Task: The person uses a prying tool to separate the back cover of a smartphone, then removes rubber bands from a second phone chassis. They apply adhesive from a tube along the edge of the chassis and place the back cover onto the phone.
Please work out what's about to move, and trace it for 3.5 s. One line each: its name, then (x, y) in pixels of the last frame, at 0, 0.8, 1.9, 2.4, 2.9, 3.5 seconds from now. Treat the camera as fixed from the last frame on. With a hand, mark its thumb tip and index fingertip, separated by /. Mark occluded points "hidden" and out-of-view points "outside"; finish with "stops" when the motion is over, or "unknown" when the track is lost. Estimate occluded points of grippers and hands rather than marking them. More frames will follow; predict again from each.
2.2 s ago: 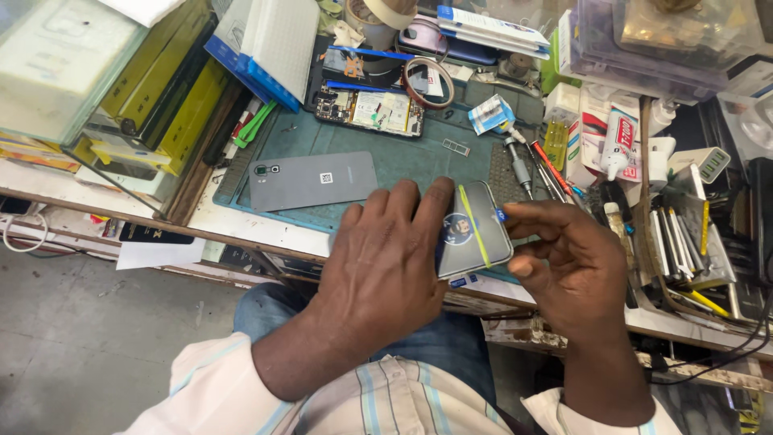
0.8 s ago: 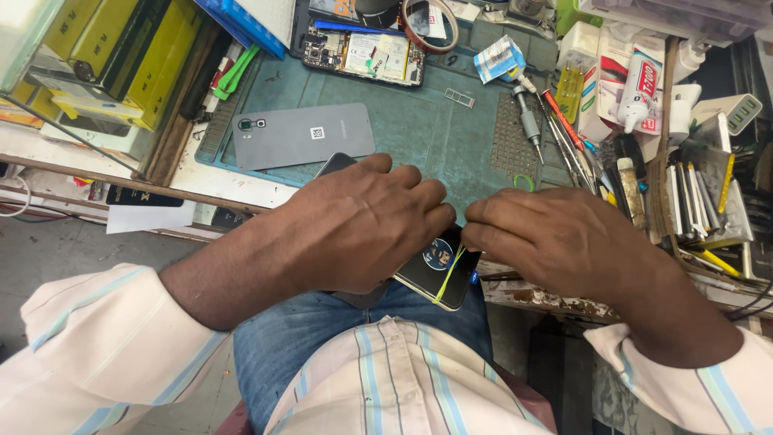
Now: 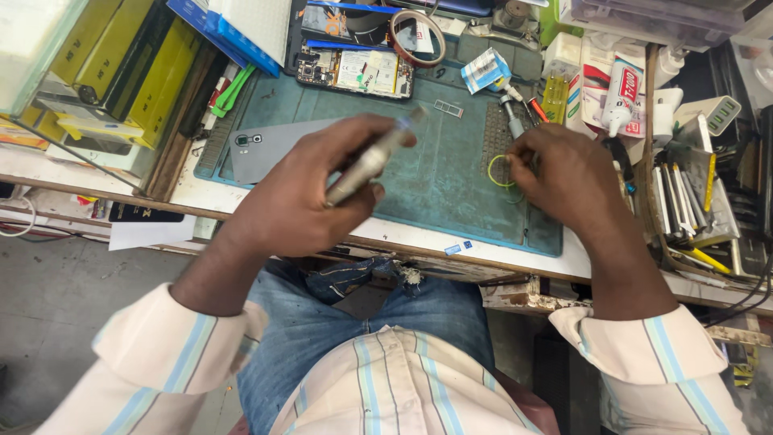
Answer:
open white phone chassis: (372, 161) (349, 162) (353, 173) (395, 192) (387, 189) (341, 157)
yellow rubber band: (501, 170) (489, 158) stops
yellow rubber band: hidden (370, 229) (491, 183) stops
red rubber band: hidden (364, 171) (359, 180) (391, 207) (395, 239) (441, 301)
left hand: (368, 207)/(401, 142) (360, 139)/(385, 103) (307, 116)/(392, 117) (357, 137)/(430, 148) (345, 127)/(416, 144) (287, 103)/(361, 113)
right hand: (509, 164)/(517, 158) (402, 233)/(392, 217) (511, 185)/(514, 174) (418, 208)/(413, 190) (424, 255)/(423, 239) (449, 308)/(462, 295)

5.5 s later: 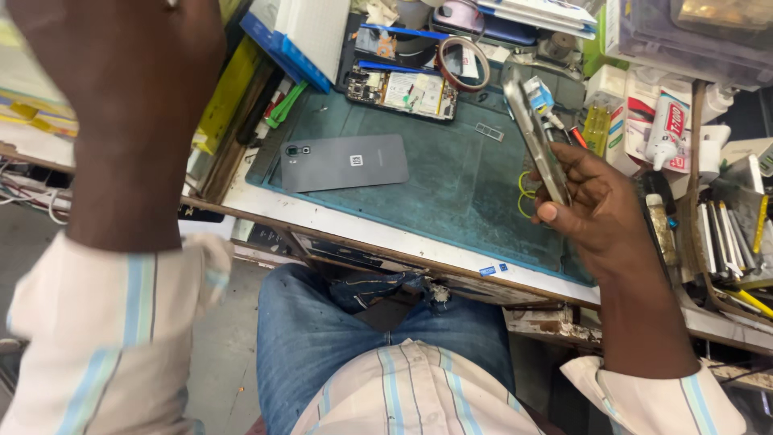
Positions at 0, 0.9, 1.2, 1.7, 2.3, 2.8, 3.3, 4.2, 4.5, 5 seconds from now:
open white phone chassis: (536, 139) (460, 173) (448, 179) (443, 179) (442, 178) (443, 191) (463, 179) (407, 210) (391, 296) (393, 327)
grey phone back cover: (344, 162) (338, 161) (334, 160) (309, 155) (300, 156) stops
flat white and blue box: hidden (439, 185) (439, 185) (439, 185) (440, 174) (442, 173) (460, 169) (409, 218) (390, 303) (396, 329)
small SIM card tray: (489, 132) (489, 132) (489, 132) (489, 132) (489, 132) (489, 132) (485, 130) (480, 128) (487, 137) (471, 267)
right hand: (545, 207)/(545, 147) (487, 225)/(490, 150) (472, 227)/(469, 153) (466, 231)/(462, 155) (472, 224)/(467, 153) (477, 211)/(486, 182) (477, 223)/(504, 146) (490, 141)/(496, 130) (492, 149)/(501, 143) (488, 268)/(475, 254)

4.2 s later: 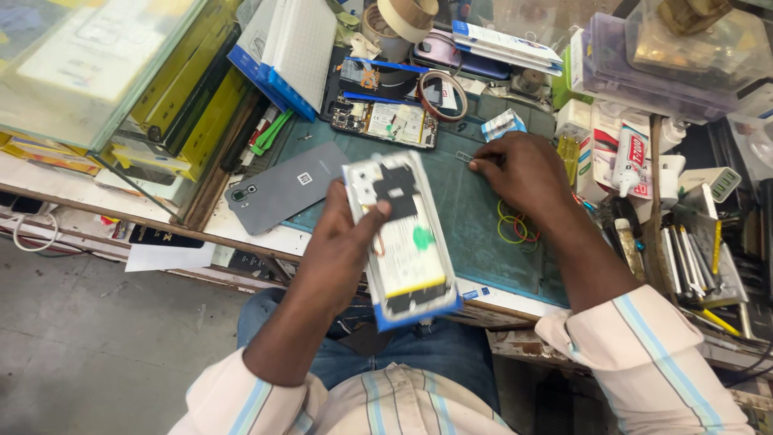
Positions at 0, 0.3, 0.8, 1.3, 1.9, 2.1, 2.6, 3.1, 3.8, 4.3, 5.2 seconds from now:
open white phone chassis: (400, 234) (388, 306) (398, 309) (416, 322) (411, 320) (409, 322) (409, 318) (413, 322) (402, 325) (392, 313) (441, 199)
flat white and blue box: (401, 242) (383, 322) (393, 336) (407, 344) (403, 339) (403, 339) (404, 333) (408, 334) (400, 332) (394, 315) (441, 202)
small SIM card tray: (465, 157) (471, 165) (461, 289) (462, 310) (460, 307) (462, 305) (467, 292) (461, 314) (450, 320) hidden hidden
left hand: (390, 206)/(381, 186) (394, 283)/(400, 243) (394, 331)/(409, 282) (404, 346)/(413, 292) (400, 344)/(407, 289) (397, 347)/(405, 291) (395, 343)/(406, 286) (397, 347)/(407, 291) (392, 348)/(401, 292) (387, 325)/(389, 273) (379, 228)/(358, 190)
right hand: (474, 169)/(479, 159) (476, 176)/(485, 171) (477, 289)/(464, 276) (476, 315)/(460, 309) (467, 314)/(466, 301) (472, 315)/(466, 301) (486, 292)/(480, 280) (476, 318)/(468, 308) (466, 341)/(452, 315) (441, 328)/(437, 289) (478, 227)/(461, 185)

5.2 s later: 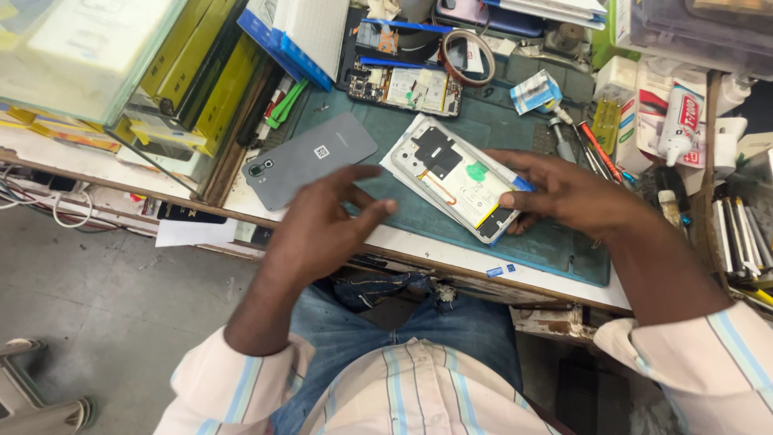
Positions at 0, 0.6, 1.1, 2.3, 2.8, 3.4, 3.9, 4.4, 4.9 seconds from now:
grey phone back cover: (309, 160) (320, 142) (288, 151) stops
white and red adhesive tube: (684, 123) (684, 123) (680, 106) (518, 256) (482, 246) (486, 245) (534, 158) (477, 145) (473, 150)
small white tube cap: (672, 160) (672, 160) hidden (435, 277) (401, 237) (402, 239) (394, 222) (386, 206) (395, 212)
left hand: (391, 207)/(369, 166) (326, 166)/(319, 133) (404, 191)/(383, 127) (430, 276)/(422, 261) (398, 220)/(379, 224) (404, 223)/(384, 239) (323, 147)/(322, 158) (369, 201)/(358, 190) (374, 204)/(361, 196)
right hand: (498, 203)/(480, 157) (526, 162)/(538, 119) (664, 121)/(709, 89) (562, 244)/(524, 227) (513, 256)/(494, 229) (512, 252)/(496, 232) (547, 158)/(543, 147) (487, 139)/(482, 132) (479, 146)/(474, 139)

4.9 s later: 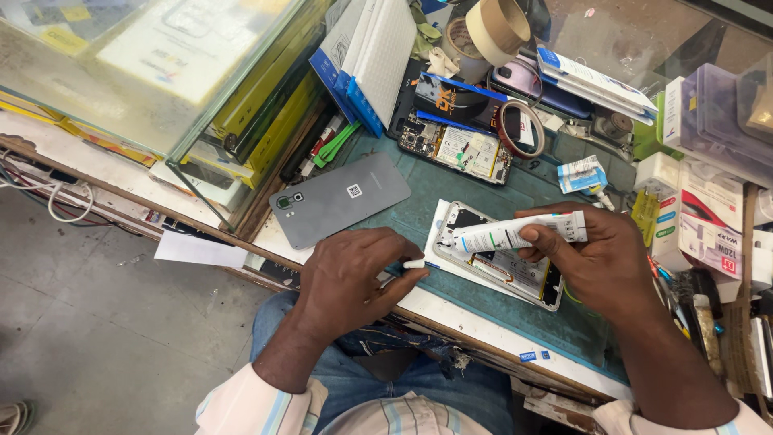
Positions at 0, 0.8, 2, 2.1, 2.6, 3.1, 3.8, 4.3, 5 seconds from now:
white and red adhesive tube: (519, 232) (521, 223) (529, 207) (530, 205) (531, 201) (541, 204) (556, 215) (571, 224) (592, 240)
right hand: (530, 232)/(523, 223) (533, 223)/(527, 215) (542, 205)/(536, 193) (542, 203)/(537, 191) (542, 198)/(537, 186) (552, 202)/(548, 190) (567, 212)/(565, 202) (582, 223)/(581, 212) (605, 237)/(606, 226)

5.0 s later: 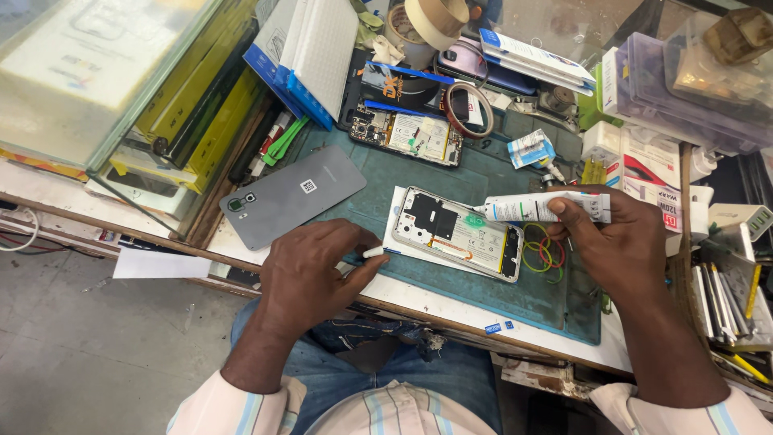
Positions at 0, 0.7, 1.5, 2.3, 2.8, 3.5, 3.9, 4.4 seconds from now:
white and red adhesive tube: (546, 208) (569, 221) (595, 230) (602, 246) (603, 261) (602, 282) (604, 292) (595, 291)
right hand: (557, 204)/(557, 193) (579, 217)/(578, 208) (605, 228)/(604, 219) (616, 246)/(614, 233) (617, 260)/(617, 247) (617, 282)/(617, 268) (618, 292)/(618, 278) (609, 292)/(609, 279)

